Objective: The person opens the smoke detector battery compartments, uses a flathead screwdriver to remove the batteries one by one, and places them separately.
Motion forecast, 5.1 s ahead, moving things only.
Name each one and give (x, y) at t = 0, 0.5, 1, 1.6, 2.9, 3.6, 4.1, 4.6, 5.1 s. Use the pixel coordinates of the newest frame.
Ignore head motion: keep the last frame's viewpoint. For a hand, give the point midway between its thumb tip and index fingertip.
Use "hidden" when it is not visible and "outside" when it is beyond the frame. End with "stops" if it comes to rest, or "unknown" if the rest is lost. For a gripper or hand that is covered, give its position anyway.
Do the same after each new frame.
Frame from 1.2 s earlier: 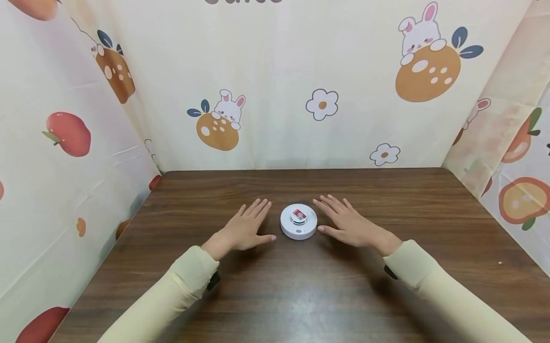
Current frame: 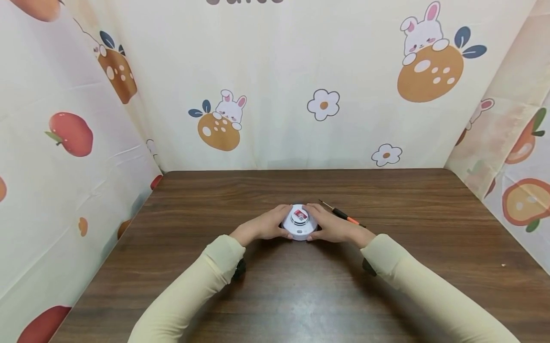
round white smoke detector: (300, 222) (301, 219) (300, 214) (300, 209) (299, 220) stops
left hand: (294, 221) (294, 217) (292, 213) (289, 214) (286, 220) (287, 210) (292, 223) stops
right hand: (305, 222) (306, 220) (308, 214) (312, 209) (312, 215) (310, 209) (308, 220) stops

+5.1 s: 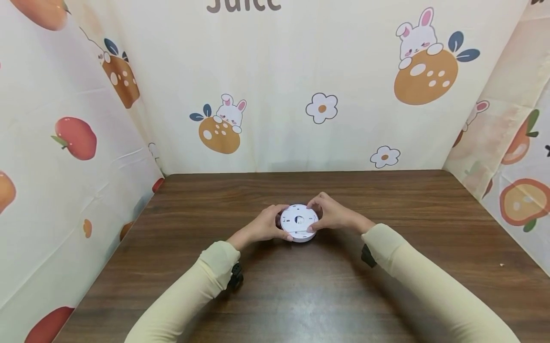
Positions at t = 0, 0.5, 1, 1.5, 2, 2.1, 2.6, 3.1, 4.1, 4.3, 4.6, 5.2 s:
white mounting plate cover: (298, 219) (299, 218) (299, 218) (303, 212) (315, 201) (316, 199) (326, 193) (334, 193) (331, 194) stops
right hand: (308, 221) (308, 216) (310, 211) (316, 204) (329, 194) (331, 193) (341, 190) (350, 191) (347, 194) (347, 196) (346, 194) (337, 212)

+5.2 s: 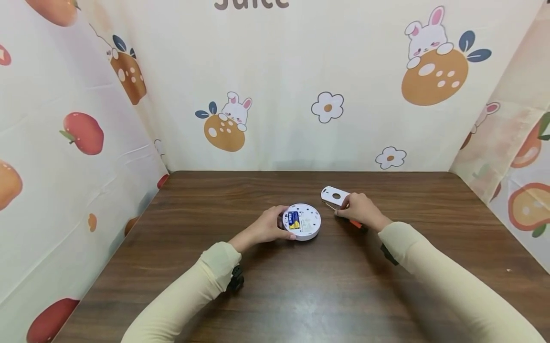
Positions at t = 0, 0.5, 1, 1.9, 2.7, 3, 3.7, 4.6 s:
black and orange screwdriver: (346, 217) (345, 205) (338, 214) (327, 216) (336, 221) (336, 223) (334, 226) (337, 220)
blue and yellow battery: (291, 220) (295, 227) (301, 228) stops
right hand: (341, 212) (341, 211) (337, 218) (330, 216) (336, 226) (336, 230) (335, 232) (339, 225)

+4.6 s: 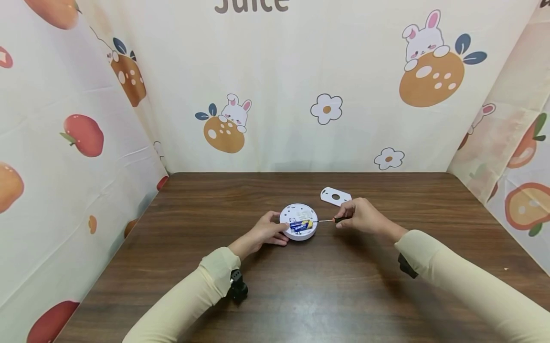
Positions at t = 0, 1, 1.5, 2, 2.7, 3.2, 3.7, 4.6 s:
black and orange screwdriver: (337, 220) (336, 215) (331, 209) (328, 209) (334, 216) (332, 218) (333, 216) (343, 204)
blue and yellow battery: (302, 228) (304, 216) (301, 213) stops
right hand: (338, 226) (335, 220) (333, 214) (332, 212) (334, 222) (332, 223) (332, 222) (341, 208)

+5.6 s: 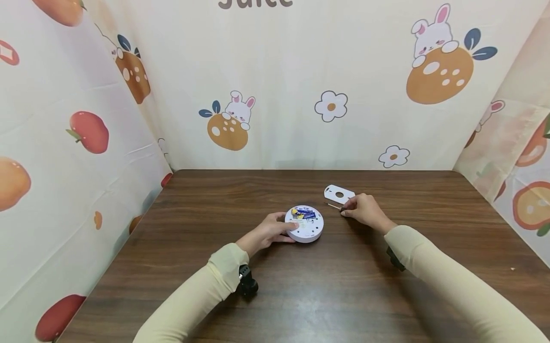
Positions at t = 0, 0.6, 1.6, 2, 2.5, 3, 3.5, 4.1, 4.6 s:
blue and yellow battery: (304, 215) (304, 216) (303, 217) (303, 217) (301, 200) stops
right hand: (345, 213) (341, 205) (308, 219) (309, 217) (305, 202) (305, 196) (306, 198) (305, 196) (301, 213)

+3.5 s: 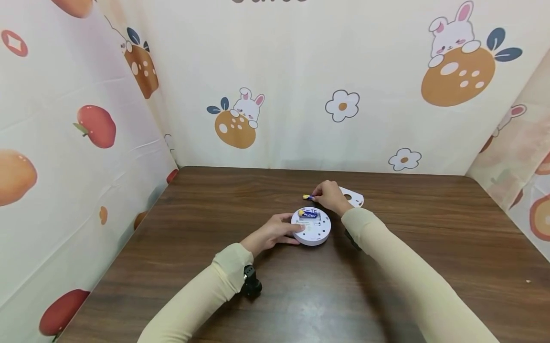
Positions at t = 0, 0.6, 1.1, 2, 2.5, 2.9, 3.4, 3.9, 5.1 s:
white mounting plate cover: (352, 197) (352, 197) (352, 197) (352, 197) (352, 197) (352, 197) (352, 197) (352, 197) (340, 194)
blue and yellow battery: (308, 214) (309, 214) (308, 213) (307, 200) (303, 197) (302, 202) stops
right hand: (313, 198) (313, 197) (309, 215) (306, 203) (303, 200) (303, 203) (305, 200) (333, 182) (335, 197)

